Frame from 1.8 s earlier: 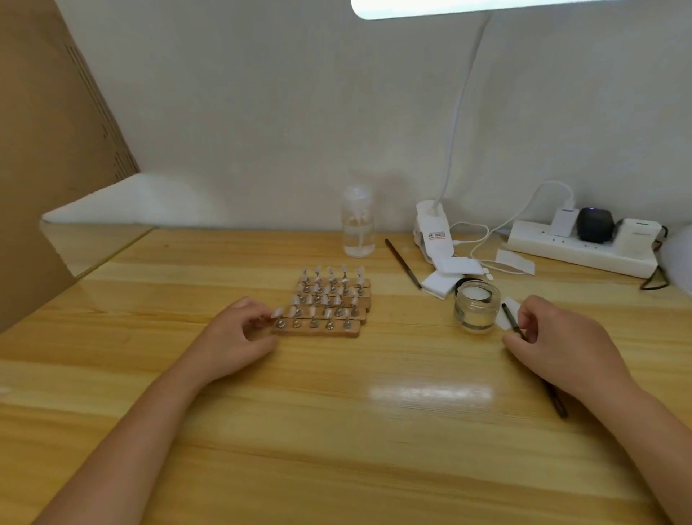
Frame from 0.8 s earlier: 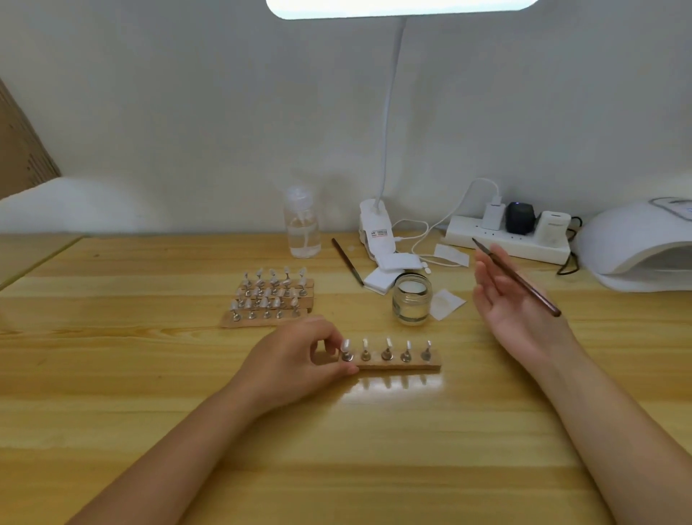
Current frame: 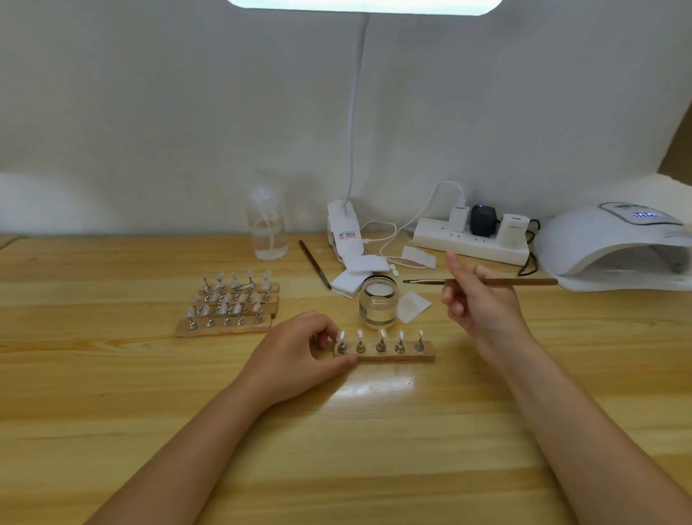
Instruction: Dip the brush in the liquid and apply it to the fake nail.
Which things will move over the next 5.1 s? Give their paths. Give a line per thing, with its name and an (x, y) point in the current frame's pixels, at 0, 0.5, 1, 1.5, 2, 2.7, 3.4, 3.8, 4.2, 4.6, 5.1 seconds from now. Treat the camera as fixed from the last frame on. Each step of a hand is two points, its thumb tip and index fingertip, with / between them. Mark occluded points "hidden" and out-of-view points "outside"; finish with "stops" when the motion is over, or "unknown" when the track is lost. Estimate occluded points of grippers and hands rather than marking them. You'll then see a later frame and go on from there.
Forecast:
brown-handled nail brush: (481, 283) (410, 256) (431, 249) (459, 243) (457, 252) (429, 328) (427, 362) (430, 366) (423, 362) (428, 363) (438, 363)
left hand: (358, 359)/(340, 347) (357, 359)/(339, 346) (356, 356)/(349, 338) (353, 354)/(351, 339) (348, 348)/(352, 338) (345, 349)/(353, 344) (341, 347)/(350, 339) stops
right hand: (445, 251)/(448, 271) (364, 263)/(391, 273) (400, 254)/(415, 261) (424, 246)/(439, 254) (420, 250)/(437, 259) (402, 294)/(376, 300) (384, 319)/(369, 341) (390, 321)/(373, 351) (386, 318)/(369, 347) (390, 319)/(369, 352) (401, 319)/(375, 356)

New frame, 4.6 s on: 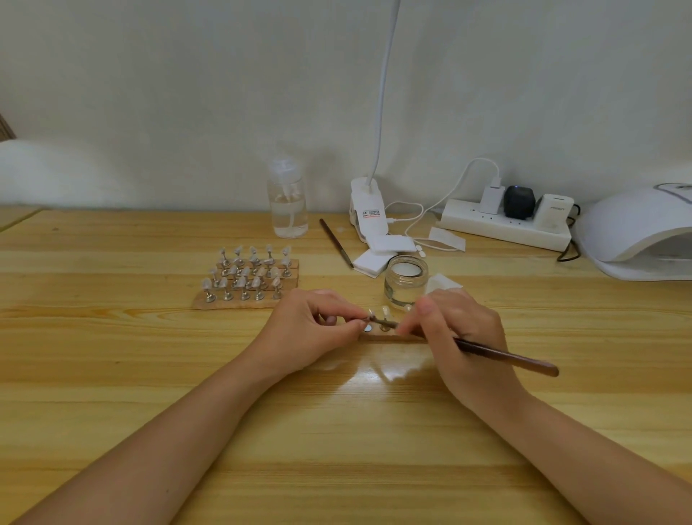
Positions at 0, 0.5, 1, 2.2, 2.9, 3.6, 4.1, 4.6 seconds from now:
brown-handled nail brush: (464, 345) (477, 347) (462, 340) (461, 339) (457, 336) (456, 336) (475, 335) (478, 332)
right hand: (425, 294)/(398, 331) (438, 294)/(406, 335) (427, 290)/(396, 327) (423, 291)/(398, 324) (416, 291)/(391, 318) (414, 292)/(392, 320) (428, 288)/(405, 325) (439, 284)/(409, 319)

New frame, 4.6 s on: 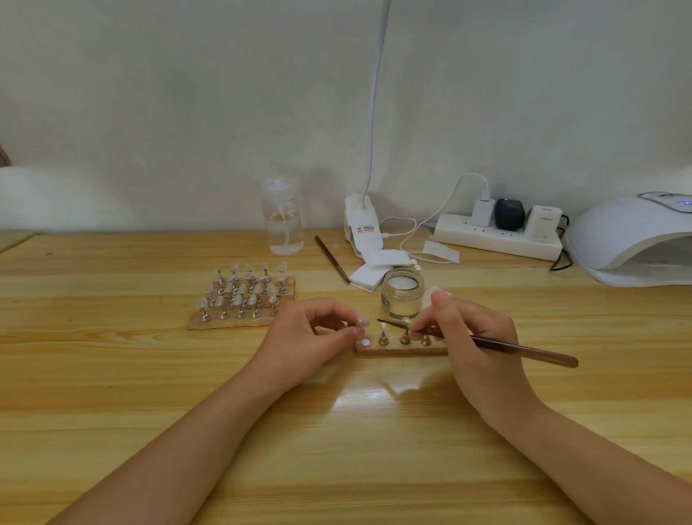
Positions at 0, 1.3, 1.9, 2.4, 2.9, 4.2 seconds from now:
brown-handled nail brush: (477, 341) (462, 364) (463, 349) (456, 358) stops
right hand: (435, 294)/(408, 331) (410, 312)/(392, 353) (418, 303)/(396, 333) (404, 312)/(388, 340) (403, 319)/(394, 348) (410, 311)/(388, 347)

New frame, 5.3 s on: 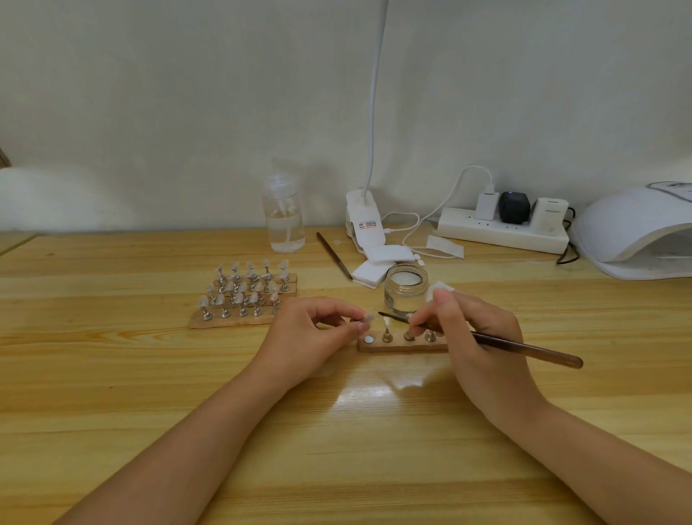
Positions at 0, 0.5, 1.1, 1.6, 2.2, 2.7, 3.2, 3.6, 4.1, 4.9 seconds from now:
brown-handled nail brush: (480, 338) (472, 348) (480, 345) (466, 348) (466, 346) (478, 347) (481, 347) (481, 347) (486, 342) (471, 339)
right hand: (438, 290)/(408, 325) (423, 301)/(397, 339) (434, 297)/(405, 333) (414, 303)/(395, 325) (421, 299)/(395, 335) (440, 297)/(406, 342) (443, 296)/(409, 342) (442, 298)/(408, 346) (447, 292)/(411, 334) (425, 291)/(397, 330)

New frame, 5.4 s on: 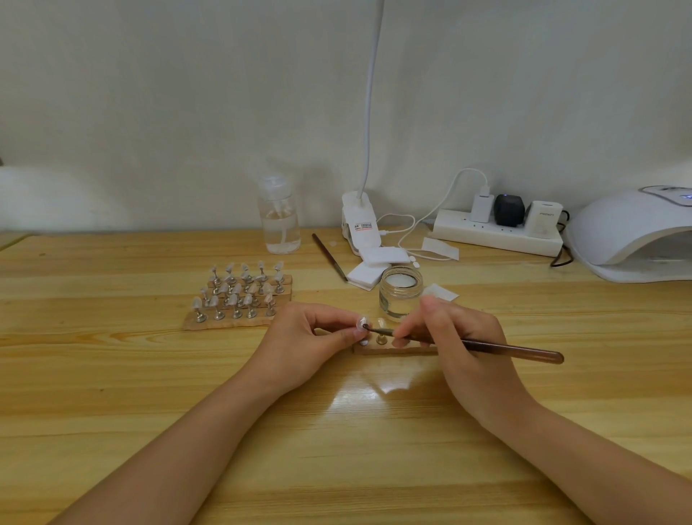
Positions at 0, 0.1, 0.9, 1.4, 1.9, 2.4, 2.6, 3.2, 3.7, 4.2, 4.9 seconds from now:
brown-handled nail brush: (464, 344) (465, 344) (494, 326) (496, 323) (514, 294) (433, 240) (429, 245) (499, 233) (495, 311) (480, 331) (501, 337)
fake nail on a metal stand: (382, 333) (382, 333) (382, 333) (382, 333) (382, 333) (385, 331) (385, 331) (381, 320) (378, 305) stops
left hand: (365, 332)/(373, 321) (366, 330)/(374, 319) (371, 330)/(369, 320) (382, 346)/(376, 330) (393, 339)/(389, 336) (393, 333)/(390, 336) (390, 334)/(390, 338) (390, 325)/(389, 328) (383, 311)/(390, 300) stops
right hand: (425, 297)/(391, 334) (426, 298)/(391, 339) (465, 279)/(423, 308) (464, 273)/(427, 302) (460, 247)/(459, 268) (382, 237)/(412, 257) (382, 239)/(412, 260) (455, 210)/(478, 244) (437, 257)/(417, 284) (434, 277)/(403, 303) (452, 280)/(416, 317)

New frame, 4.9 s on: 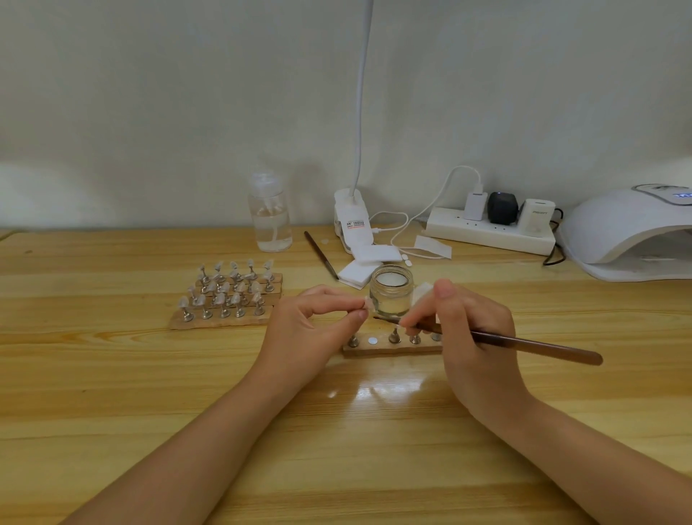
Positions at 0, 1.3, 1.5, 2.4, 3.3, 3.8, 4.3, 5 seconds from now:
brown-handled nail brush: (488, 338) (478, 335) (480, 335) (472, 342) (476, 340) (476, 340) (472, 340) (465, 342)
right hand: (439, 279)/(402, 317) (435, 277)/(398, 306) (435, 280)/(399, 317) (432, 282)/(395, 308) (433, 283)/(393, 322) (428, 281)/(392, 319) (428, 284)/(390, 317) (420, 288)/(386, 319)

